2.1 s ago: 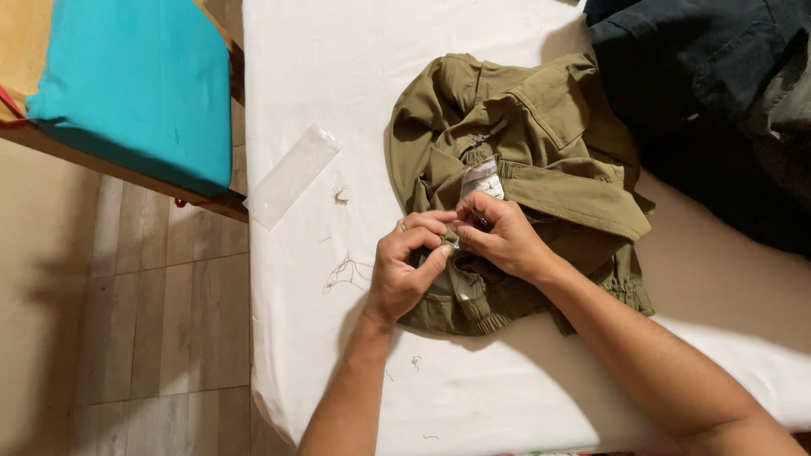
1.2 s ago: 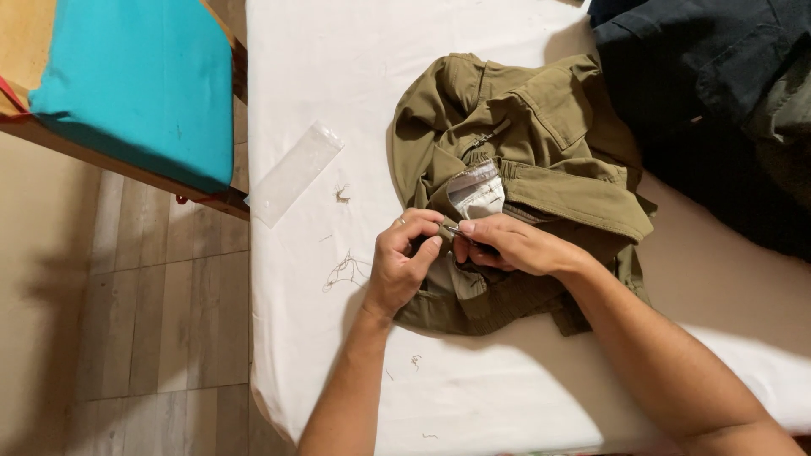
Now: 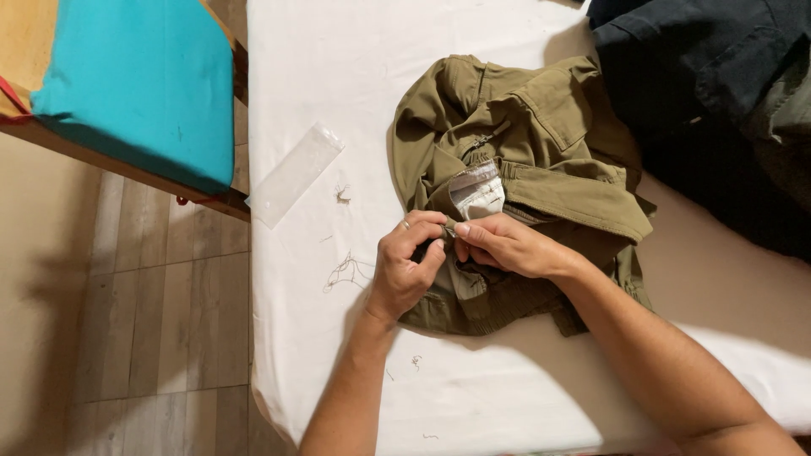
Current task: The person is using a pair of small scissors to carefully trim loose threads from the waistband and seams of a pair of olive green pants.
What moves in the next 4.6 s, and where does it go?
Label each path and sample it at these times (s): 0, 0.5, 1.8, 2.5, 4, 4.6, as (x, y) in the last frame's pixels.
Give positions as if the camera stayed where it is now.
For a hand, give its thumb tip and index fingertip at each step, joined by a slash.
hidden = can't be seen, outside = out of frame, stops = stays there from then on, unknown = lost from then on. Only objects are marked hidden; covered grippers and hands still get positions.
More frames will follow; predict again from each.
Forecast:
small black thread scissors: (469, 239) (466, 238) (496, 193) (497, 212) (488, 219) (487, 215)
left hand: (441, 237)/(444, 240) (441, 238)/(449, 240) (440, 239)/(432, 241) (438, 232)/(444, 235) (437, 225)/(448, 244) (446, 236)/(451, 224)
right hand: (462, 226)/(464, 263) (455, 229)/(466, 261) (461, 208)/(457, 205) (467, 214)/(459, 208) (459, 232)/(454, 224) (461, 212)/(460, 219)

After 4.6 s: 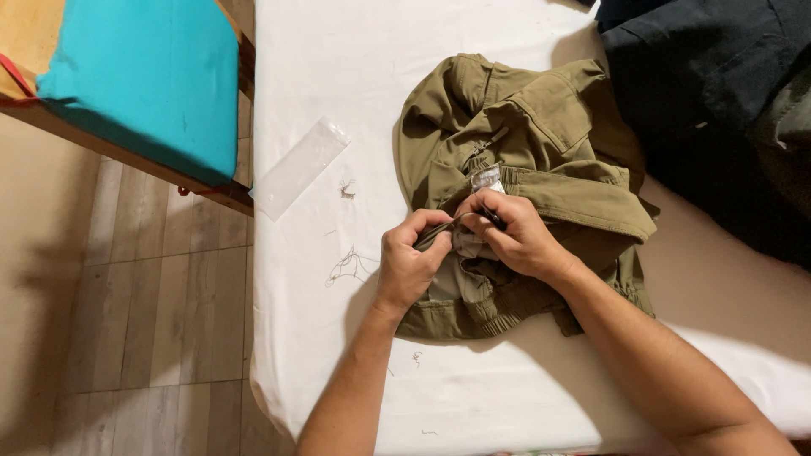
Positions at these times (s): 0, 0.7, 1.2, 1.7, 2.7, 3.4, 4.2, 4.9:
small black thread scissors: (490, 215) (486, 211) (501, 203) (478, 244) (472, 243) (492, 221) (505, 189) (498, 230)
left hand: (449, 235)/(455, 223) (453, 242)/(454, 234) (457, 237)/(456, 236) (450, 240)/(451, 237) (450, 241)/(453, 239) (450, 240)/(456, 231) (458, 246)/(455, 250) (445, 231)/(430, 253)
right hand: (465, 211)/(464, 218) (459, 223)/(462, 229) (459, 230)/(472, 218) (474, 223)/(488, 266) (468, 228)/(473, 264) (450, 248)/(446, 206) (471, 196)/(470, 194) (472, 251)/(466, 252)

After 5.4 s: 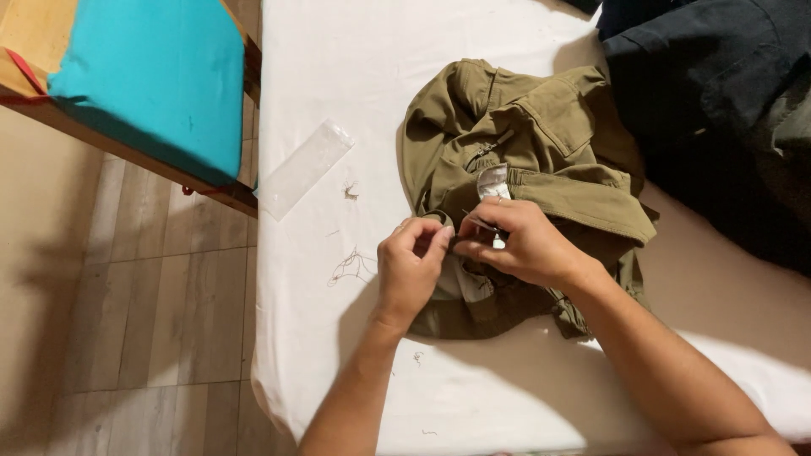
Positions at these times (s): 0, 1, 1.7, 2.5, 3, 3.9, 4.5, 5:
small black thread scissors: (492, 232) (492, 213) (471, 240) (473, 247) stops
left hand: (447, 230)/(445, 235) (437, 218)/(435, 222) (427, 214)/(426, 218) stops
right hand: (464, 244)/(466, 235) (460, 235)/(468, 239) (465, 206)/(452, 238) (457, 213)/(452, 244) stops

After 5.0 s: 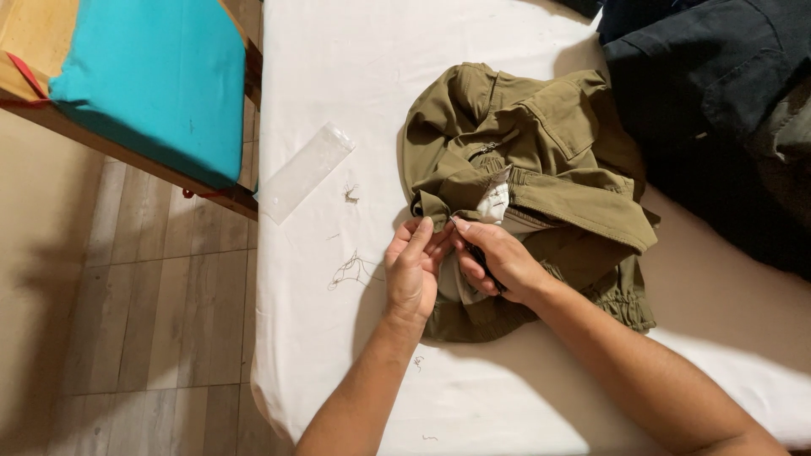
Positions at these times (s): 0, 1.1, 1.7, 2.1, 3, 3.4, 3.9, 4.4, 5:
small black thread scissors: (476, 253) (490, 215) (507, 208) (469, 237) (473, 239) (475, 241) (473, 241) (491, 216) (474, 228)
left hand: (428, 219)/(428, 222) (411, 213)/(414, 217) (414, 216)/(415, 221) (414, 214)/(416, 219) (417, 214)/(419, 218) (421, 215)/(422, 219) (420, 216)/(423, 219) (416, 215)/(417, 220) (442, 217)/(436, 219)
right hand: (459, 220)/(456, 245) (463, 221)/(475, 220) (472, 215)/(486, 206) (462, 204)/(467, 251) (465, 209)/(455, 238) (464, 210)/(455, 237) (464, 212)/(456, 238) (466, 221)/(465, 199) (457, 235)/(456, 227)

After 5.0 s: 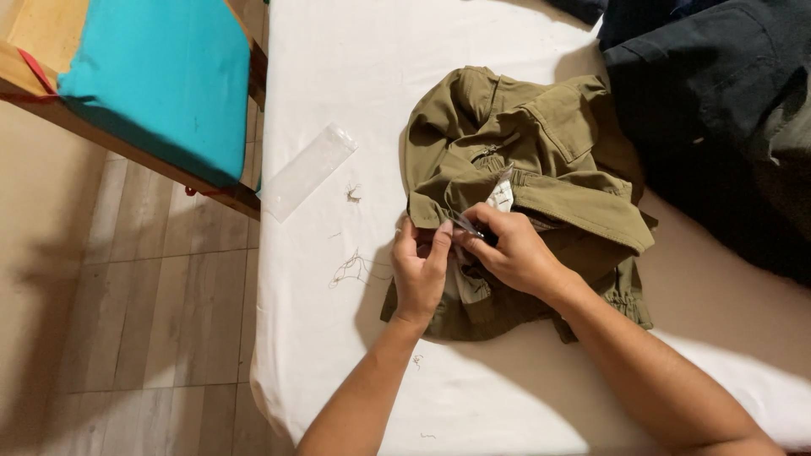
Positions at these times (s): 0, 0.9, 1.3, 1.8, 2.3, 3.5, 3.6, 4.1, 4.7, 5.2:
olive green pants: (525, 194) (524, 190) (523, 192) (524, 191) (524, 191) (520, 189) (520, 188) (519, 190) (525, 220) (522, 243)
small black thread scissors: (475, 228) (507, 193) (472, 243) (476, 240) (480, 242) (554, 179) (549, 182) (554, 185) (670, 381) (659, 236)
left hand: (444, 217)/(438, 219) (425, 209)/(425, 214) (429, 210)/(427, 213) (429, 208)/(428, 210) (433, 212)/(433, 212) (390, 203)/(393, 201) (390, 206)/(394, 204) (385, 208)/(386, 202) (414, 222)/(498, 240) (501, 278)/(498, 257)
right hand: (458, 235)/(457, 227) (488, 201)/(479, 205) (466, 213)/(451, 247) (470, 210)/(457, 244) (468, 208)/(459, 238) (525, 183)/(528, 183) (528, 189)/(530, 187) (536, 194)/(537, 184) (656, 362)/(659, 385) (613, 229)/(613, 218)

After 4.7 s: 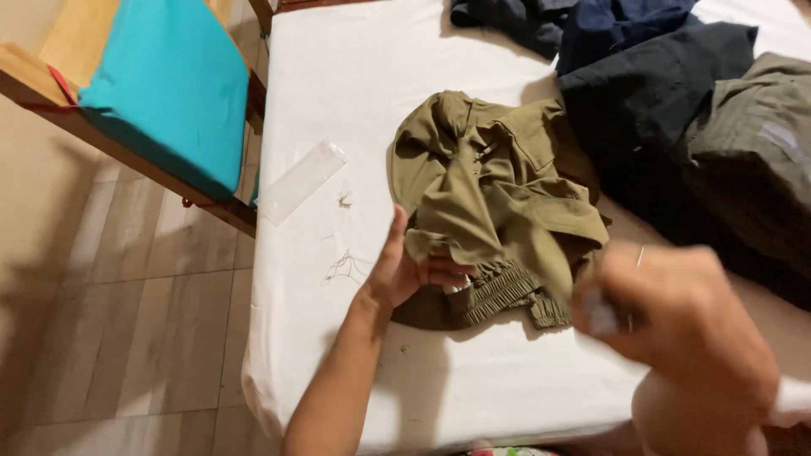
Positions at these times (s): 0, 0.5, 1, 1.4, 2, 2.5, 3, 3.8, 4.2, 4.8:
olive green pants: (492, 205) (490, 225) (505, 188) (484, 204) (493, 206) stops
small black thread scissors: (606, 312) (600, 212) (630, 228) (654, 240) (688, 257) (644, 281) (503, 300) (504, 329) (494, 305) (478, 269)
left hand: (396, 208)/(471, 227) (472, 251)/(472, 244) (481, 245)/(475, 227) (351, 184)/(390, 183) (425, 270)/(425, 240) (448, 289)/(419, 284) (449, 302)/(446, 295) (449, 305)/(429, 291) (457, 280)/(451, 276) (453, 282)/(451, 282)
right hand: (595, 300)/(597, 315) (563, 208)/(564, 201) (631, 43)/(619, 32) (506, 189)/(514, 157) (673, 235)/(663, 254) (614, 288)/(611, 279) (500, 273)/(472, 288) (484, 337)/(480, 328) (535, 268)/(533, 259) (473, 275)/(476, 295)

